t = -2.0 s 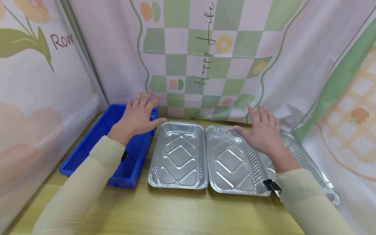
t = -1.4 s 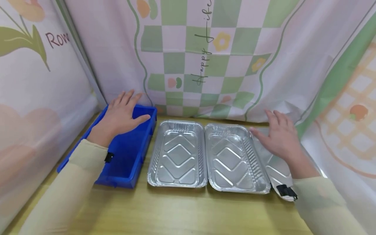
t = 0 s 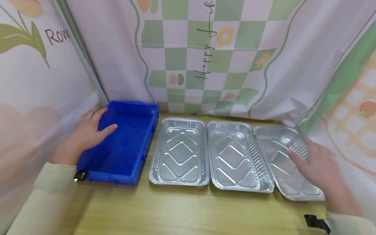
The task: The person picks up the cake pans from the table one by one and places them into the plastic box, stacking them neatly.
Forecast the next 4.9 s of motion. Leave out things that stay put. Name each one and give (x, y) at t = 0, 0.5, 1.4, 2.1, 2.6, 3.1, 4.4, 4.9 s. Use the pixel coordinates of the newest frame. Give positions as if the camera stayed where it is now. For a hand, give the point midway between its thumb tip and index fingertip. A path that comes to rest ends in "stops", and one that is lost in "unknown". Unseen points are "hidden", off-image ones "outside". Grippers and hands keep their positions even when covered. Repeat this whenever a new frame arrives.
left hand: (118, 117) (103, 124) (92, 143) (85, 152) (83, 156) stops
right hand: (302, 140) (323, 159) (333, 176) (343, 185) (334, 187) (339, 193) unknown

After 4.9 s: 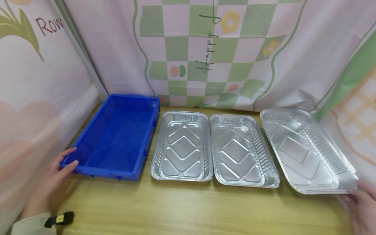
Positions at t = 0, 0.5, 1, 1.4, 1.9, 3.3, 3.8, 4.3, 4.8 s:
aluminum foil cake pan: hidden (299, 143) (282, 138) (270, 136) (255, 134) (206, 130) (191, 129) (179, 127) (164, 123)
left hand: (84, 154) (90, 154) stops

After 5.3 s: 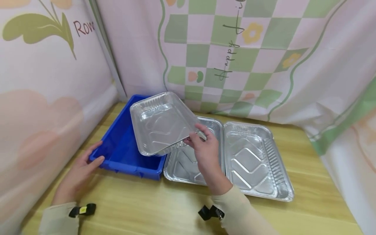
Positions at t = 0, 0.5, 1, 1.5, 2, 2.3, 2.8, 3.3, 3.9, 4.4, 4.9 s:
aluminum foil cake pan: (163, 123) (154, 124) (148, 125) (142, 129) (143, 132) stops
right hand: (200, 130) (185, 132) (167, 142) (156, 152) (159, 154) (163, 154) (182, 147) (214, 137) (239, 145) (260, 149) (274, 158)

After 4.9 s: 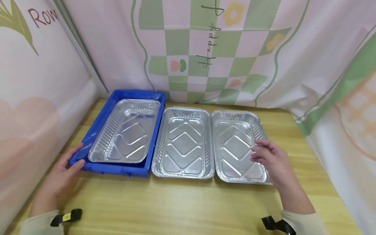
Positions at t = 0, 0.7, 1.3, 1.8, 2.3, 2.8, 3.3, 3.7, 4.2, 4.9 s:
aluminum foil cake pan: (243, 146) (243, 146) (243, 146) (244, 146) (244, 146) (245, 146) (247, 145) (249, 144) (246, 140) (235, 136)
right hand: (262, 145) (289, 150) (284, 159) (279, 162) (279, 163) (281, 162) (285, 162) (289, 161) (288, 157) (277, 153)

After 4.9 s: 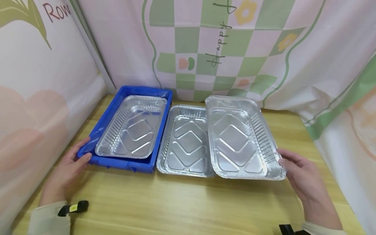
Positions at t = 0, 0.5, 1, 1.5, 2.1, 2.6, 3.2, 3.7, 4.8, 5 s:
aluminum foil cake pan: (242, 136) (227, 131) (212, 129) (193, 126) (174, 122) (157, 118) (141, 115) (134, 121) (132, 125) (132, 126)
right hand: (285, 156) (269, 149) (253, 145) (234, 141) (214, 137) (195, 133) (173, 127) (161, 130) (161, 133) (161, 135)

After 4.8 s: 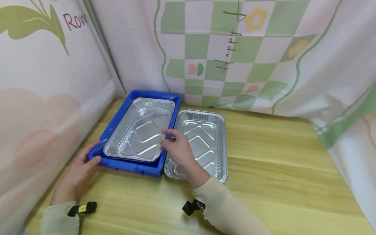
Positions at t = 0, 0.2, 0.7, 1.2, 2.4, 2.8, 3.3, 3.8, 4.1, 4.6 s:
right hand: (169, 137) (169, 139) (176, 141) (182, 140) (213, 142) (228, 142) (232, 147) (232, 153) stops

